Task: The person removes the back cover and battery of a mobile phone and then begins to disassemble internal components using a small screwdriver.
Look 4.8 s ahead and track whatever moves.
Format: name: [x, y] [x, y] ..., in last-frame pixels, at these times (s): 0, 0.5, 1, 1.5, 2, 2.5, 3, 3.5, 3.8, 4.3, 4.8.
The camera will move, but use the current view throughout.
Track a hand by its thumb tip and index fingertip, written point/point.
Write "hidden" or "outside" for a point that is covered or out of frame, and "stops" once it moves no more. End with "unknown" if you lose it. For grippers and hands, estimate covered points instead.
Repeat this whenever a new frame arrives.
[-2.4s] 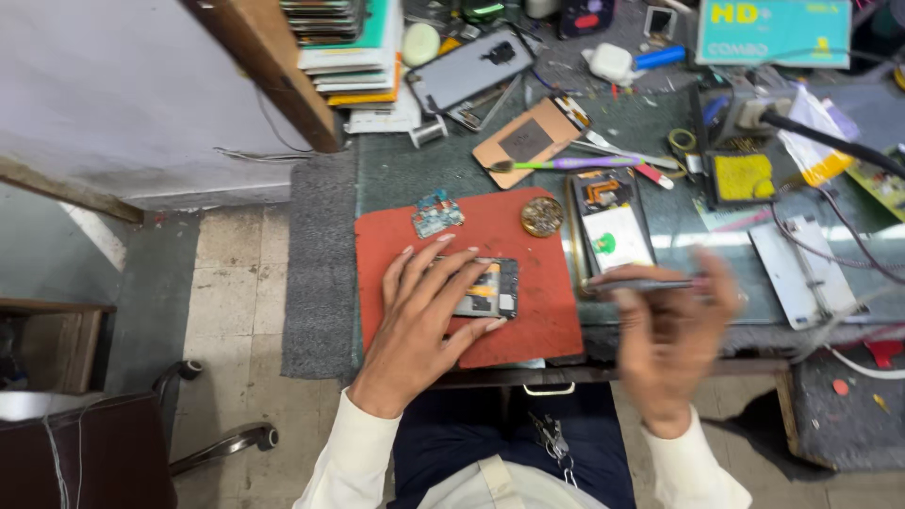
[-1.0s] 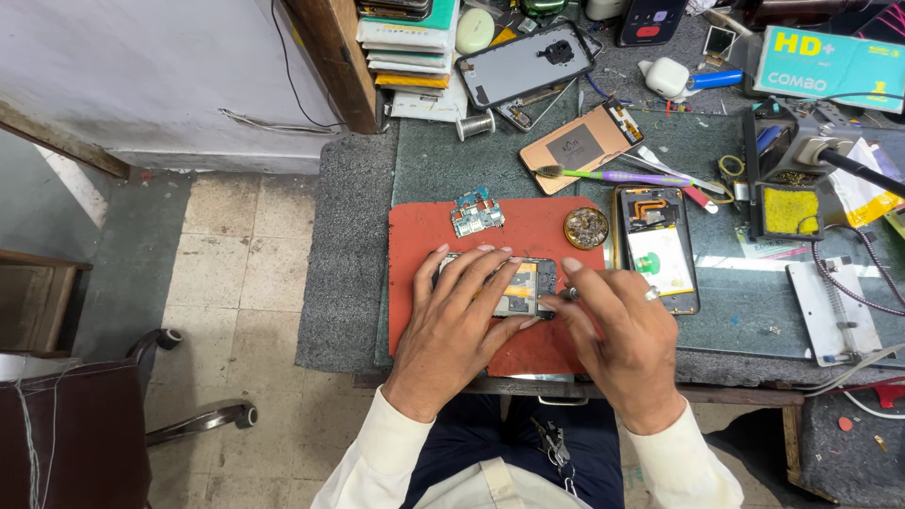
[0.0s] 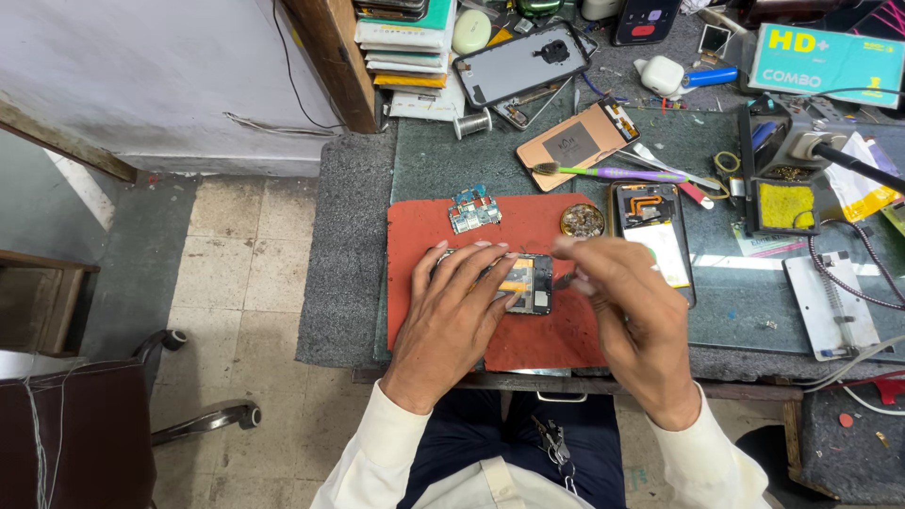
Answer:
small silver screwdriver with red cap: [568, 279] [562, 296] [571, 283] [584, 282] [587, 307] [565, 310] [551, 306] [557, 313] [556, 305] [562, 305] [678, 294]
left hand: [512, 304]/[511, 257] [562, 322]/[552, 272] [569, 317]/[551, 274] [551, 295]/[547, 282] [546, 294]/[549, 278] [527, 288]/[537, 269] [522, 293]/[542, 265] [526, 292]/[545, 261] [538, 310]/[545, 287] [545, 321]/[548, 294] [559, 306]/[566, 284]
right hand: [585, 286]/[570, 244] [580, 294]/[559, 263] [598, 296]/[573, 250] [590, 288]/[610, 235] [585, 314]/[608, 267] [569, 320]/[579, 277] [577, 333]/[546, 302] [586, 316]/[559, 283] [577, 315]/[565, 278] [596, 318]/[569, 279] [664, 297]/[720, 263]

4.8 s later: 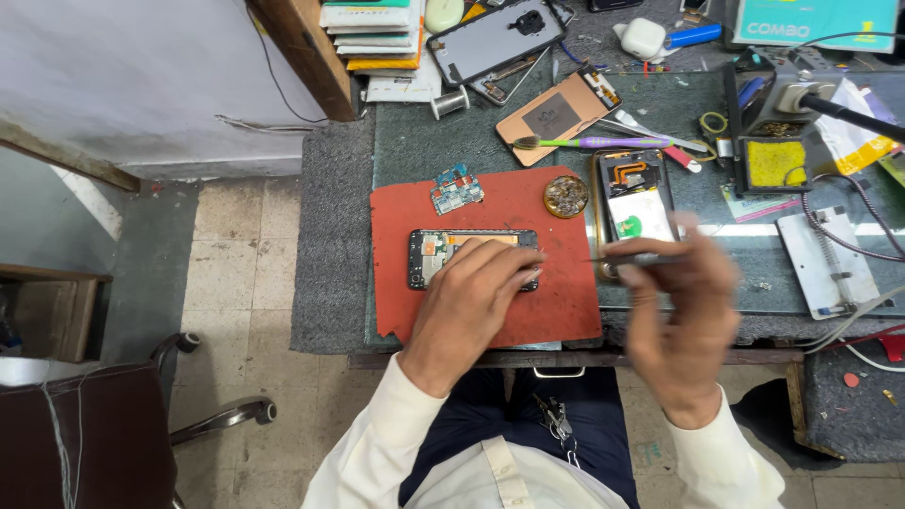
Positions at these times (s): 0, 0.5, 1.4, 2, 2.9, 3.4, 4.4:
small silver screwdriver with red cap: [648, 260] [797, 273] [587, 293] [579, 298] [580, 302] [579, 303] [572, 308]
left hand: [533, 281]/[538, 259] [665, 267]/[680, 245] [544, 301]/[517, 223] [532, 308]/[521, 243] stops
right hand: [637, 265]/[683, 225] [770, 280]/[870, 262] [592, 296]/[583, 273] [566, 303]/[567, 285] [567, 301]/[564, 285] [566, 301]/[564, 286] [550, 300]/[548, 279]

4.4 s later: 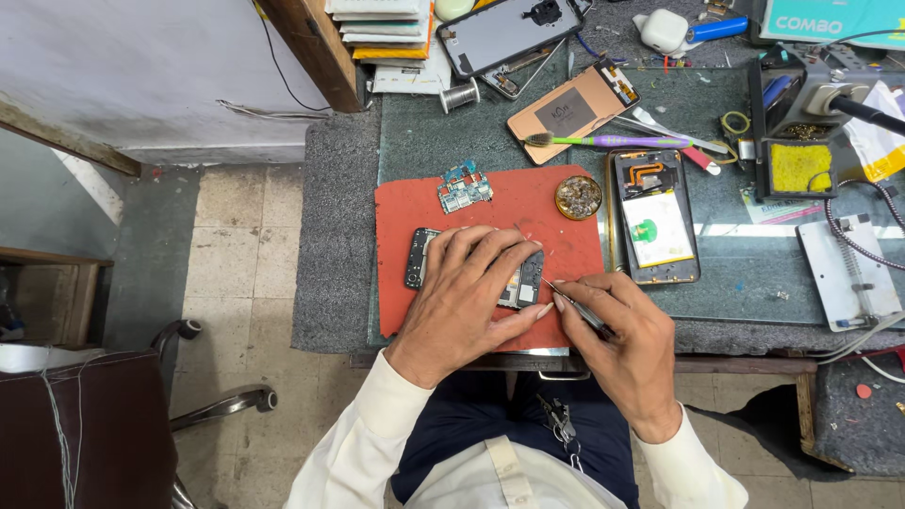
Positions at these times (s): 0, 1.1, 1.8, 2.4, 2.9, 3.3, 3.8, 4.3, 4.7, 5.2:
small silver screwdriver with red cap: [585, 314] [588, 310] [586, 310] [583, 312] [579, 311] [582, 313] [583, 328] [584, 328] [595, 320] [619, 298]
left hand: [542, 312]/[533, 245] [538, 324]/[538, 244] [537, 325]/[535, 256] [536, 326]/[533, 258] [536, 329]/[531, 259] [533, 336]/[532, 265] [533, 341]/[531, 266] [527, 343]/[535, 267] [530, 327]/[530, 254] [543, 302]/[531, 235]
right hand: [563, 305]/[561, 283] [565, 299]/[564, 277] [562, 299]/[561, 277] [562, 302]/[560, 281] [558, 302]/[555, 282] [561, 307]/[556, 285] [562, 326]/[553, 305] [564, 325]/[553, 306] [570, 320]/[570, 299] [602, 302]/[614, 276]

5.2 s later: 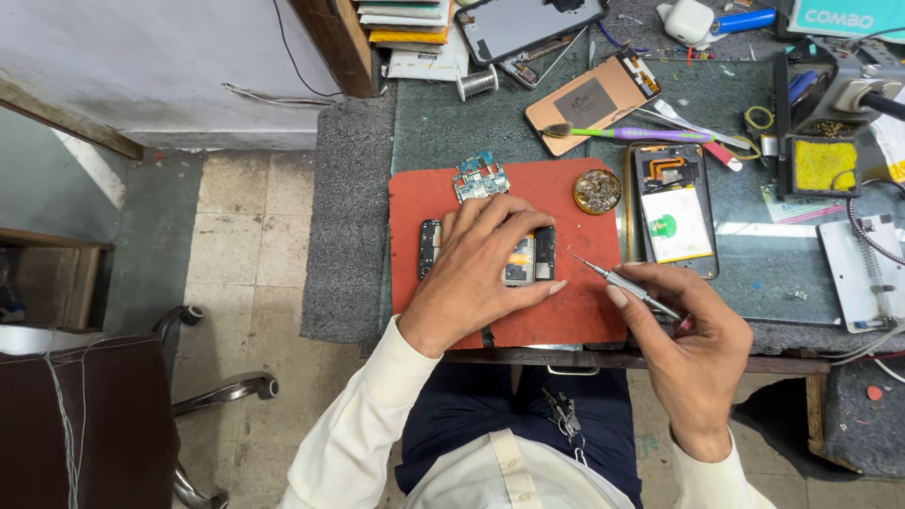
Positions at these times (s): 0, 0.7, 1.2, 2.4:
small silver screwdriver with red cap: [635, 291] [667, 300] [678, 291] [749, 183]
black phone speaker module: [543, 254] [527, 257] [548, 266] [669, 172]
left hand: [556, 294]/[546, 225] [541, 283]/[535, 222] [555, 285]/[555, 216] [536, 269]/[529, 232]
right hand: [617, 295]/[630, 269] [684, 290]/[726, 248] [642, 299]/[645, 262] [721, 196]/[748, 184]

